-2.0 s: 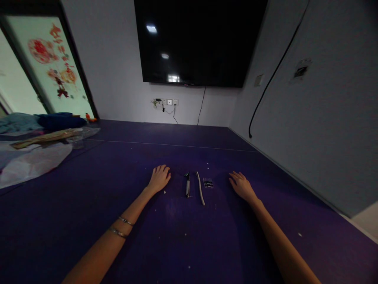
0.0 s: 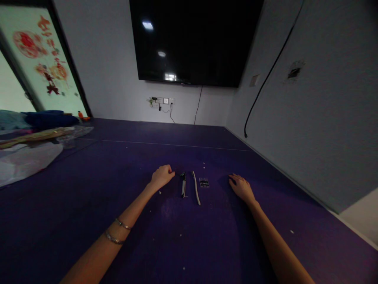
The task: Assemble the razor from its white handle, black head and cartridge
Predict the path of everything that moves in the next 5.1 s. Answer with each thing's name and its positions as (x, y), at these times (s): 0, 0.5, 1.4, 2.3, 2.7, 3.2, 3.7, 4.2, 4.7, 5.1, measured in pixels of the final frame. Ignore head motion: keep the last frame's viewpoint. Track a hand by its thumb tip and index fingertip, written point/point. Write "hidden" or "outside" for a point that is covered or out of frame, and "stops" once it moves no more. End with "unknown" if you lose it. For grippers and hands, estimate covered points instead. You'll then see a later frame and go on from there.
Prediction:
black and silver razor handle: (183, 187) (183, 191) (169, 172) (169, 177) (169, 177) (173, 172) (182, 179) (185, 186) (185, 188) (176, 171)
small black razor head: (182, 175) (179, 172) (174, 166) (173, 170) (174, 170) (178, 161) (188, 170) (192, 175) (192, 174) hidden
left hand: (174, 173)/(171, 174) (188, 181)/(185, 183) (172, 165)/(173, 168) (173, 169)/(172, 172) (174, 169)/(172, 172) (178, 162)/(178, 169) (187, 177)/(189, 182) (191, 186)/(191, 190) (190, 189)/(190, 193) (179, 169)/(181, 172)
right hand: (230, 180)/(229, 176) (230, 180)/(229, 176) (230, 180)/(229, 176) (230, 180)/(229, 176) (230, 180)/(229, 176) (230, 179)/(229, 174) (201, 168)/(197, 165) (196, 175)/(193, 174) (197, 174)/(195, 173) (185, 171)/(183, 172)

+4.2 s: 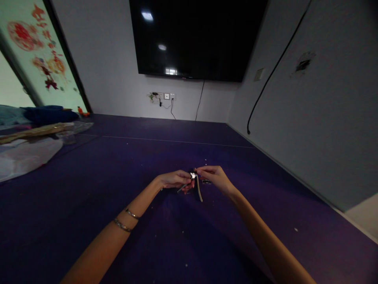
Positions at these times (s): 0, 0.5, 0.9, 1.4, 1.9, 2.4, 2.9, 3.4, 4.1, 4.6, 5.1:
black and silver razor handle: (187, 183) (186, 185) (178, 168) (177, 164) (179, 165) (185, 165) (190, 167) (192, 166) (192, 170) stops
white toothbrush: (198, 187) (198, 187) (198, 187) (198, 187) (197, 185) (206, 170) (219, 156) (215, 159) (211, 159) (212, 160) (217, 160)
left hand: (193, 183)/(193, 187) (192, 186)/(191, 189) (181, 165)/(183, 169) (182, 159)/(184, 162) (186, 158)/(188, 161) (188, 161)/(192, 161) (193, 165)/(197, 164) (196, 168)/(198, 168) (194, 169)/(196, 169) (194, 170)/(197, 170) (196, 173)/(199, 172)
right hand: (198, 172)/(195, 171) (199, 171)/(197, 170) (187, 168)/(184, 168) (184, 168)/(182, 167) (195, 187)/(201, 192) (209, 177)/(209, 183) (224, 164)/(217, 162) stops

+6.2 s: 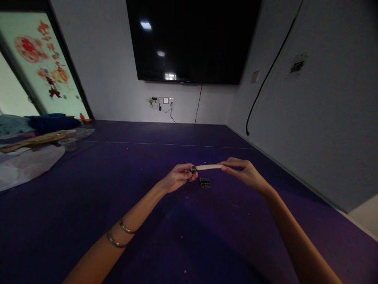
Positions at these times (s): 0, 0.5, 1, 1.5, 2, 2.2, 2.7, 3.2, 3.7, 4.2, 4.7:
black and silver razor handle: (192, 172) (192, 172) (191, 176) (192, 174) (192, 172) (190, 169) (186, 175) (187, 181) (184, 178) (184, 180) (189, 184)
white toothbrush: (213, 166) (214, 166) (209, 169) (210, 164) (221, 147) (219, 153) (204, 186) (203, 199) (199, 207) (202, 199) (202, 202)
left hand: (193, 175)/(195, 176) (193, 174)/(194, 176) (193, 176)/(196, 177) (193, 177)/(197, 176) (197, 173)/(197, 171) (196, 169)/(194, 167) (186, 173)/(190, 180) (188, 179)/(190, 187) (185, 177)/(188, 185) (186, 179)/(188, 188) (189, 183)/(191, 193)
right hand: (223, 169)/(217, 165) (223, 169)/(217, 165) (221, 169)/(215, 165) (221, 167)/(215, 164) (225, 158)/(223, 157) (218, 159)/(217, 162) (204, 191)/(202, 199) (205, 204)/(201, 211) (201, 211)/(198, 218) (202, 208)/(197, 216) (203, 210)/(198, 220)

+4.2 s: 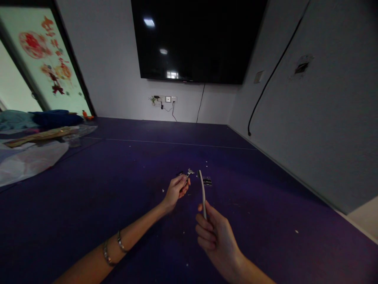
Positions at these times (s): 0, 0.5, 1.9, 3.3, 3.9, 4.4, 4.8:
black and silver razor handle: (187, 177) (191, 182) (194, 184) (191, 184) (193, 185) (193, 187) (195, 192)
white toothbrush: (204, 196) (204, 199) (207, 201) (220, 176) (208, 184) stops
left hand: (188, 177)/(190, 185) (191, 181)/(193, 190) (193, 185)/(196, 193) (198, 187)/(193, 187) (195, 184)/(199, 187) (196, 185)/(199, 189) (198, 188)/(201, 195)
right hand: (204, 205)/(199, 212) (205, 207)/(200, 216) (207, 211)/(200, 219) (220, 185)/(215, 187) (213, 185)/(211, 193) stops

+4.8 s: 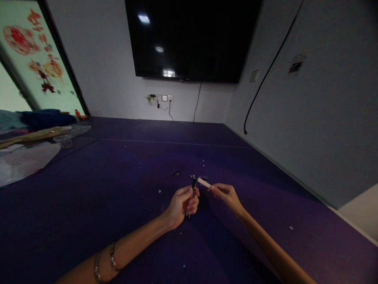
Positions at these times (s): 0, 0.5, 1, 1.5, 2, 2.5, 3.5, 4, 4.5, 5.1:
black and silver razor handle: (192, 192) (191, 186) (190, 185) (191, 182) (190, 182) (190, 180) (189, 179) (186, 189) (185, 193) (185, 194)
white toothbrush: (207, 185) (214, 178) (209, 183) (218, 169) (197, 198) (195, 206) (213, 179) (198, 175) (199, 177) (198, 178)
left hand: (195, 188)/(198, 194) (194, 184)/(197, 191) (192, 185)/(196, 188) (191, 182)/(194, 185) (194, 185)/(195, 186) (193, 185)/(195, 185) (192, 181)/(194, 182) (191, 185)/(193, 186) (190, 188)/(191, 189) (189, 190)/(191, 190)
right hand: (210, 187)/(208, 192) (217, 182)/(213, 188) (215, 185)/(213, 187) (218, 182)/(214, 188) (198, 206)/(194, 215) (196, 212)/(190, 220) (213, 181)/(206, 182) (202, 174)/(207, 184) (201, 176)/(208, 185) (201, 177)/(206, 185)

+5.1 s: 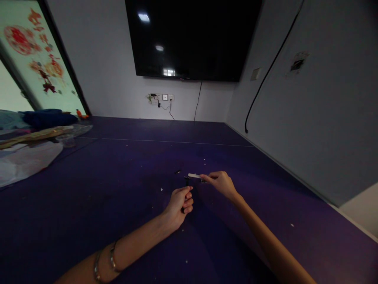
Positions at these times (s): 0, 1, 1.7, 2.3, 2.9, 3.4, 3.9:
black and silver razor handle: (186, 192) (188, 193) (189, 190) (189, 190) (187, 179) stops
white toothbrush: (199, 177) (198, 177) (202, 175) (203, 174) (206, 163) (203, 190) (199, 194)
left hand: (190, 188)/(192, 188) (191, 190)/(194, 191) (192, 187)/(194, 189) (194, 186)/(194, 189) (193, 178)/(193, 180) stops
right hand: (202, 175)/(207, 184) (202, 176)/(206, 183) (205, 174)/(209, 183) (206, 173)/(210, 182) (206, 169)/(203, 169) (201, 183)/(203, 191) (198, 187)/(201, 192)

